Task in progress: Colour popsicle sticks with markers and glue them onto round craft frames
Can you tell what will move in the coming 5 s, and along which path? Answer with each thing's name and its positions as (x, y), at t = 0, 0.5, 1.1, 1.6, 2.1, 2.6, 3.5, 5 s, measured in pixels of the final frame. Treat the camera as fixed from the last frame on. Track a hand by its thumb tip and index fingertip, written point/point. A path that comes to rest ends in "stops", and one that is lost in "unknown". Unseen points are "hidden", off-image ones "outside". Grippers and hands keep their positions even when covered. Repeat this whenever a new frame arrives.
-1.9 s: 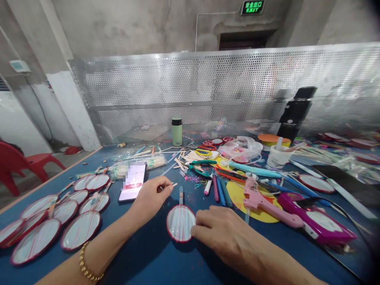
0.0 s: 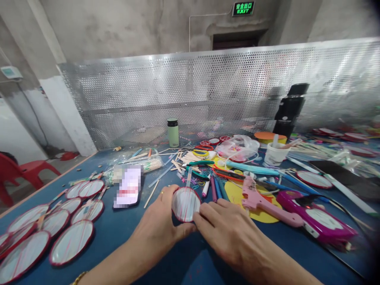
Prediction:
round red craft frame with popsicle stick handle: (186, 204) (182, 199) (196, 212) (191, 212) (201, 195) (188, 228) (191, 226) (191, 234)
left hand: (188, 222)/(181, 189) (186, 214)/(181, 185) (197, 251)/(198, 191) (180, 206)/(195, 191) (161, 182)/(167, 184) (180, 205)/(176, 209) (200, 257)/(184, 219) (205, 262)/(185, 213)
right hand: (201, 226)/(200, 229) (212, 202)/(206, 198) (200, 204)/(186, 200) (205, 200)/(200, 211) (209, 189)/(207, 193) (191, 213)/(192, 221) (190, 216)/(193, 223) (207, 201)/(206, 196)

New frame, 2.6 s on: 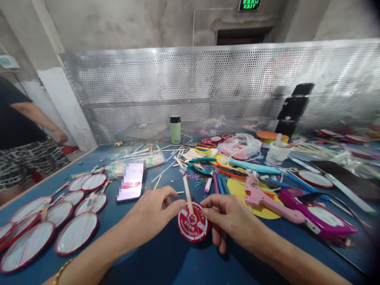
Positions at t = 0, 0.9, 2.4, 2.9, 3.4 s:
round red craft frame with popsicle stick handle: (193, 222) (195, 220) (196, 228) (192, 231) (189, 210)
left hand: (186, 200)/(181, 204) (205, 250)/(188, 213) (210, 255)/(189, 208) (192, 212)/(184, 224) (188, 207)/(180, 226)
right hand: (196, 207)/(196, 215) (195, 210)/(197, 217) (213, 196)/(211, 192) unknown

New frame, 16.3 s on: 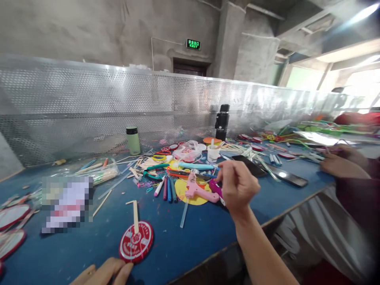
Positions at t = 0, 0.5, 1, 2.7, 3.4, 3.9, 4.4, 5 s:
pink hot glue gun: (198, 190) (198, 190) (196, 186) (184, 184) (150, 162) (151, 177) (151, 183) (151, 185)
right hand: (228, 166)/(219, 170) (204, 176)/(204, 184) (196, 189)/(198, 184) (192, 192)/(191, 176) (147, 171)/(158, 176) (152, 185)/(155, 190) (151, 190)/(159, 196) (151, 192)/(159, 198)

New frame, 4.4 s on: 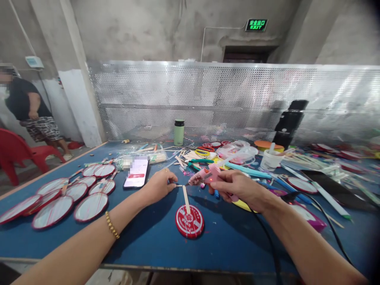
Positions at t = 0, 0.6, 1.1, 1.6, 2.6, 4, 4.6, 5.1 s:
right hand: (207, 182)/(211, 191) (206, 184)/(211, 192) (205, 185)/(211, 194) (204, 184)/(211, 194) (203, 183)/(212, 193) (205, 184)/(213, 194) (205, 183)/(214, 193) (209, 175)/(215, 189)

